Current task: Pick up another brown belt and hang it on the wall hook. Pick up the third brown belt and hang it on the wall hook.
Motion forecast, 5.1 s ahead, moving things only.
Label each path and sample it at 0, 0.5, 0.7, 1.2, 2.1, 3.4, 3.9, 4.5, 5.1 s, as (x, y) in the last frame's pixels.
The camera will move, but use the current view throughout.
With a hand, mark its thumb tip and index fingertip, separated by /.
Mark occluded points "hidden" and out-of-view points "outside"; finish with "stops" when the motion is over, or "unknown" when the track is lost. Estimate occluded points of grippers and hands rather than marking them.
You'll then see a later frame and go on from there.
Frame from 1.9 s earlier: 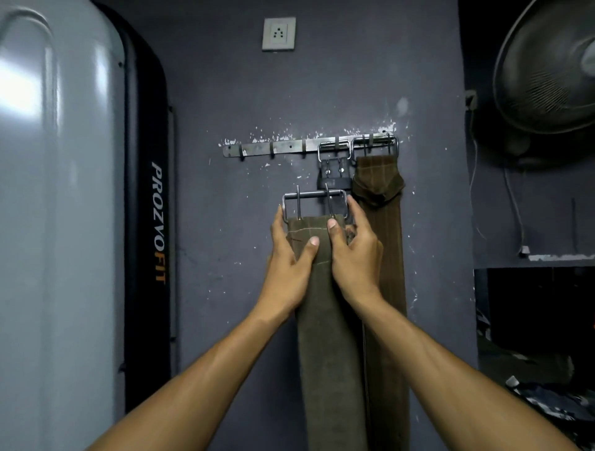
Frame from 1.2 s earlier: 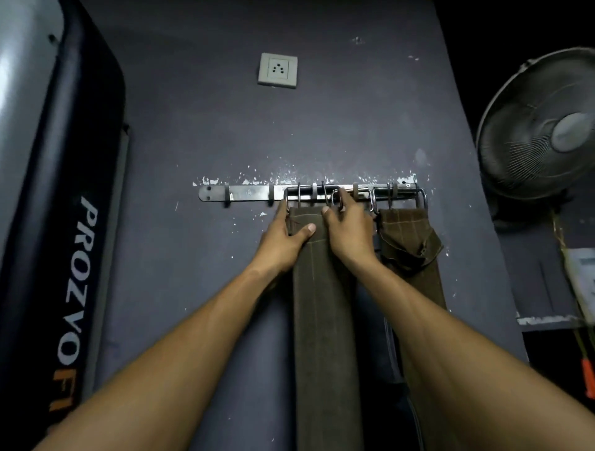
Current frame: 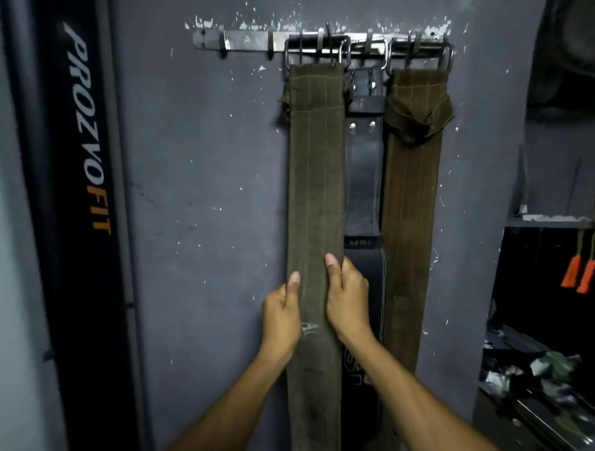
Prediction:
olive-brown suede lifting belt: (315, 274) (453, 448) outside hidden hidden hidden hidden hidden hidden
left hand: (295, 274)/(313, 284) (308, 412)/(326, 428) (309, 439)/outside outside outside outside outside outside outside
right hand: (330, 256)/(319, 263) (337, 426)/(318, 426) outside/(322, 442) outside outside outside outside outside outside

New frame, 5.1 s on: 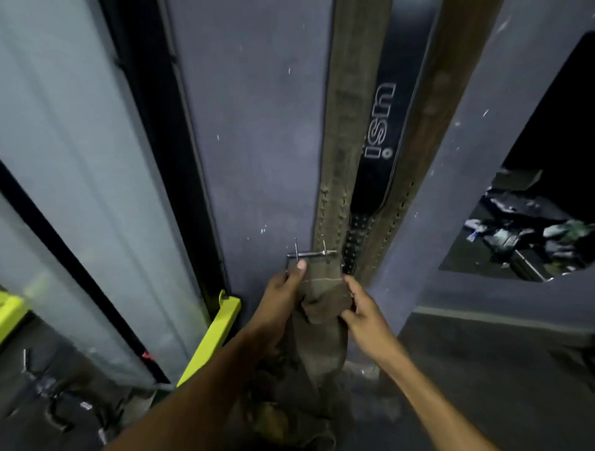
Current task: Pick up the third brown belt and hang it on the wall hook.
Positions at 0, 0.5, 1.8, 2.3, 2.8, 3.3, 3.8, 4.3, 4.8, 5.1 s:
olive-brown suede lifting belt with loop: (321, 349) (318, 301) (337, 246) (316, 255) (307, 217) (297, 214) (329, 167) (339, 57) outside outside
left hand: (308, 263)/(319, 272) (336, 136)/(340, 140) (331, 283)/(333, 271) outside outside outside outside outside outside outside
right hand: (333, 302)/(327, 277) (376, 146)/(362, 155) outside outside/(362, 7) (289, 241)/(292, 236) (295, 208)/(299, 193) outside outside outside outside

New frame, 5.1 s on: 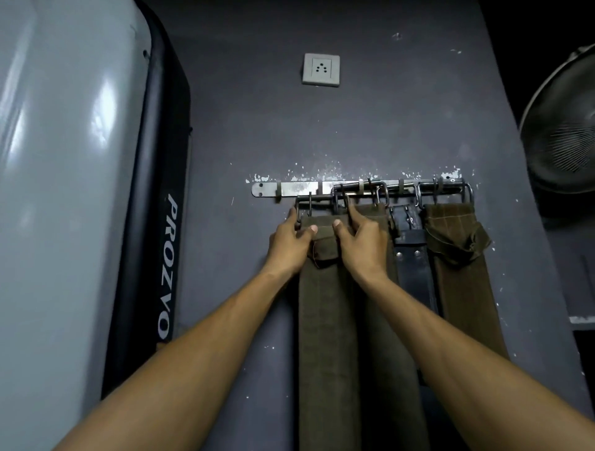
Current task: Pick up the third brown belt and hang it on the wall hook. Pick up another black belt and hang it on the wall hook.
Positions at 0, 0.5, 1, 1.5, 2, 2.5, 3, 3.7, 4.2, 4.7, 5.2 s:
olive-brown suede lifting belt with loop: (328, 349) (342, 340) (337, 373) (343, 440) outside hidden hidden hidden hidden hidden hidden
left hand: (315, 227)/(293, 207) (310, 208)/(296, 196) (312, 271)/(321, 288) (320, 316)/(328, 322) outside outside unknown
right hand: (337, 220)/(353, 204) (333, 200)/(346, 189) (342, 266)/(341, 294) (341, 329)/(331, 328) outside outside unknown

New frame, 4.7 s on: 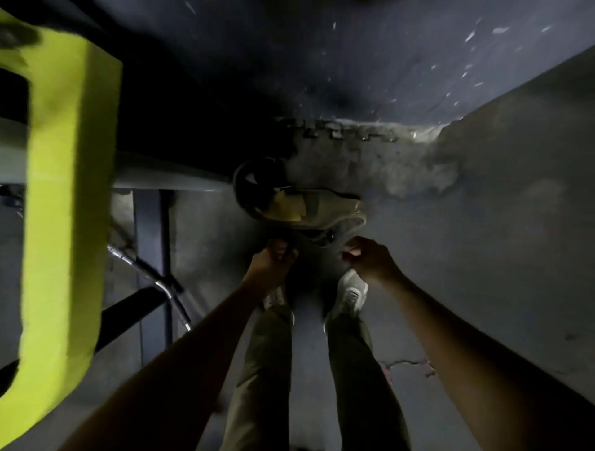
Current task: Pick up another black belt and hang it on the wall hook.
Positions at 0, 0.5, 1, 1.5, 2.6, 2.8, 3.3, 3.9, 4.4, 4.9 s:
black leather lifting belt with red logo: (260, 177) (260, 175) (276, 179) (307, 181) hidden hidden hidden hidden hidden hidden
left hand: (295, 254)/(287, 253) (254, 173)/(240, 158) (271, 180)/(259, 163) (304, 193)/(286, 176) unknown
right hand: (336, 255)/(342, 249) (292, 211)/(297, 211) (290, 173)/(281, 183) (321, 188)/(325, 184) unknown

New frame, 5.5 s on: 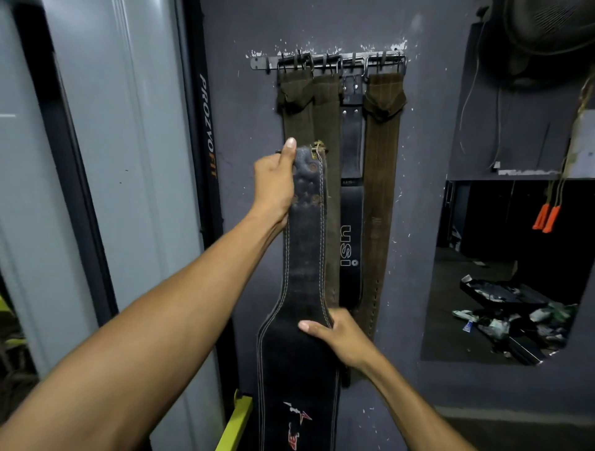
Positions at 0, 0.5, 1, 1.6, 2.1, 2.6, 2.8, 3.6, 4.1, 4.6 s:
black leather lifting belt with red logo: (299, 372) (294, 362) (323, 299) (310, 213) (281, 177) (267, 160) (270, 159) (269, 180) (271, 206) (278, 223)
left hand: (291, 145)/(301, 171) (286, 155)/(292, 180) (321, 177)/(320, 194) (292, 138)/(304, 141) (269, 101)/(282, 106) (256, 57)/(257, 72) (260, 62)/(261, 74) (263, 114)/(266, 130) (265, 162)/(260, 177) (270, 221)/(273, 223)
right hand: (300, 318)/(297, 308) (305, 332)/(304, 317) (343, 187)/(338, 191) (311, 143)/(317, 120) (284, 104)/(290, 84) (271, 56)/(268, 59) (274, 57)/(267, 74) (276, 120)/(276, 123) (278, 164)/(280, 178) (283, 220)/(282, 217)

